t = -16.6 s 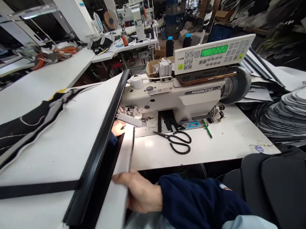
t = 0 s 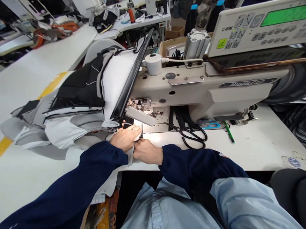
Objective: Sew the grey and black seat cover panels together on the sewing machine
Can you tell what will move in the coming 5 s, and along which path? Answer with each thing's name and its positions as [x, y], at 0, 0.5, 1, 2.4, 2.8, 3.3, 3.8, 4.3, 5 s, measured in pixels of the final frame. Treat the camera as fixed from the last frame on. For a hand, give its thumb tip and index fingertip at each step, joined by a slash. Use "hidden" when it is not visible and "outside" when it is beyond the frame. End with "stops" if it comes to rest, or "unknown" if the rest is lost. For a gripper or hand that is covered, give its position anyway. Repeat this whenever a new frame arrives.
grey and black seat cover with white flaps: [79, 108] [80, 108] [78, 108] [73, 102] [74, 107] [73, 106] [71, 109] [75, 106] [77, 102]
left hand: [131, 136]/[141, 131] [133, 139]/[140, 136] [136, 139]/[142, 137] [134, 124]/[139, 126] [133, 127]/[135, 127] [133, 135]/[129, 138] [134, 134]/[130, 137] [132, 127]/[136, 122] [135, 126]/[138, 127]
right hand: [136, 152]/[139, 154] [132, 159]/[132, 149] [134, 158]/[134, 149] [139, 138]/[139, 137] [140, 128]/[136, 125] [140, 127]/[137, 126] [137, 122]/[140, 127] [137, 132]/[137, 131] [136, 137]/[135, 136]

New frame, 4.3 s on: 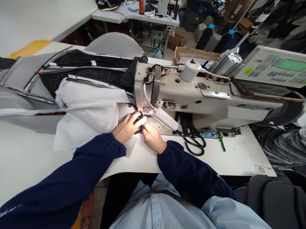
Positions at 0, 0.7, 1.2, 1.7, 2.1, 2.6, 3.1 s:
grey and black seat cover with white flaps: [76, 89] [82, 86] [82, 86] [79, 86] [76, 90] stops
right hand: [142, 131]/[140, 129] [142, 136]/[138, 135] [144, 137]/[140, 135] [145, 128]/[142, 123] [146, 123]/[142, 126] [146, 128]/[142, 130] [149, 132]/[142, 131]

